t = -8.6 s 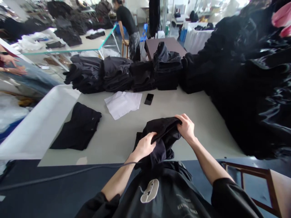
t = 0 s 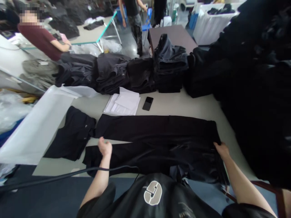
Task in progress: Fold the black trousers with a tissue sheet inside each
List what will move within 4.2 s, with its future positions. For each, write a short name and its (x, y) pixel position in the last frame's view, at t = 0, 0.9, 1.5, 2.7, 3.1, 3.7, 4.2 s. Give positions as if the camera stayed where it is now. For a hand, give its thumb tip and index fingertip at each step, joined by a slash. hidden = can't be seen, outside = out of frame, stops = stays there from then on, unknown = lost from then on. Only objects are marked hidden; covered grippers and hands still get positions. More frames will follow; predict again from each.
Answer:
black trousers: (159, 145) (156, 146) (156, 150) (174, 152) (160, 143) (169, 149) (175, 153)
right hand: (214, 142)/(219, 142) (219, 165)/(221, 161) (224, 173)/(228, 170) (249, 158)/(244, 156) (223, 140)/(226, 140) (222, 138)/(232, 135) (169, 142)/(168, 134)

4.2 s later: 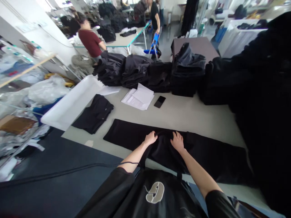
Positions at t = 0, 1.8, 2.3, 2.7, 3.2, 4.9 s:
black trousers: (175, 150) (173, 149) (171, 150) (170, 150) stops
white tissue sheet: (109, 91) (109, 91) (109, 91) (109, 91) (109, 91) (105, 87)
right hand: (172, 139)/(172, 132) (161, 137)/(162, 132) (154, 150)/(153, 144) (159, 158)/(159, 149) (158, 130)/(159, 129) (147, 124)/(148, 123)

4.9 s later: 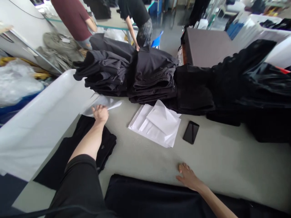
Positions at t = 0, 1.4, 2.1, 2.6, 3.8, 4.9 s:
white tissue sheet: (103, 105) hidden hidden outside outside outside
right hand: (179, 177)/(180, 174) outside unknown

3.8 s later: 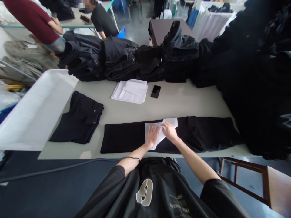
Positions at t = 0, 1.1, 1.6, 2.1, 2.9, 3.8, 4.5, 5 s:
black trousers: (180, 135) (180, 135) (180, 135) (180, 135) (180, 135) (180, 135) (184, 134) (191, 138)
left hand: (158, 134)/(159, 128) (146, 129)/(145, 125) (145, 130)/(146, 126) (145, 128)/(146, 124) (145, 129)/(146, 126) (148, 135)/(148, 128) (112, 136)/(111, 137) (135, 125)/(137, 121)
right hand: (162, 127)/(161, 126) (164, 138)/(165, 128) (171, 137)/(171, 129) (178, 140)/(178, 142) (167, 133)/(168, 127) (174, 131)/(175, 126) (167, 137)/(164, 132) (168, 135)/(164, 132)

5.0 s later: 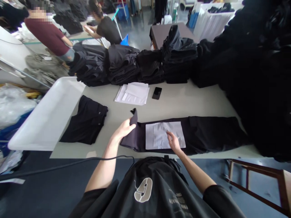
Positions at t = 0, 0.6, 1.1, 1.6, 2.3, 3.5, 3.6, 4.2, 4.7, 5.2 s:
black trousers: (187, 134) (195, 134) (194, 134) (194, 134) (191, 134) (189, 134) (190, 134) (190, 137) (189, 135) (191, 138)
left hand: (136, 125)/(138, 121) (159, 132)/(162, 128) (162, 127)/(165, 122) (153, 125)/(150, 124) (153, 127)/(152, 126) (171, 130)/(175, 125) (173, 132)/(177, 127) (168, 142)/(173, 137) (164, 143)/(170, 136) (171, 145)/(177, 139)
right hand: (169, 135)/(166, 132) (180, 134)/(178, 134) (183, 135)/(184, 131) (182, 136)/(182, 131) (182, 136)/(182, 131) (182, 138)/(183, 138) (184, 137)/(183, 137) (207, 140)/(205, 135) (213, 138)/(212, 131) (209, 136)/(205, 133)

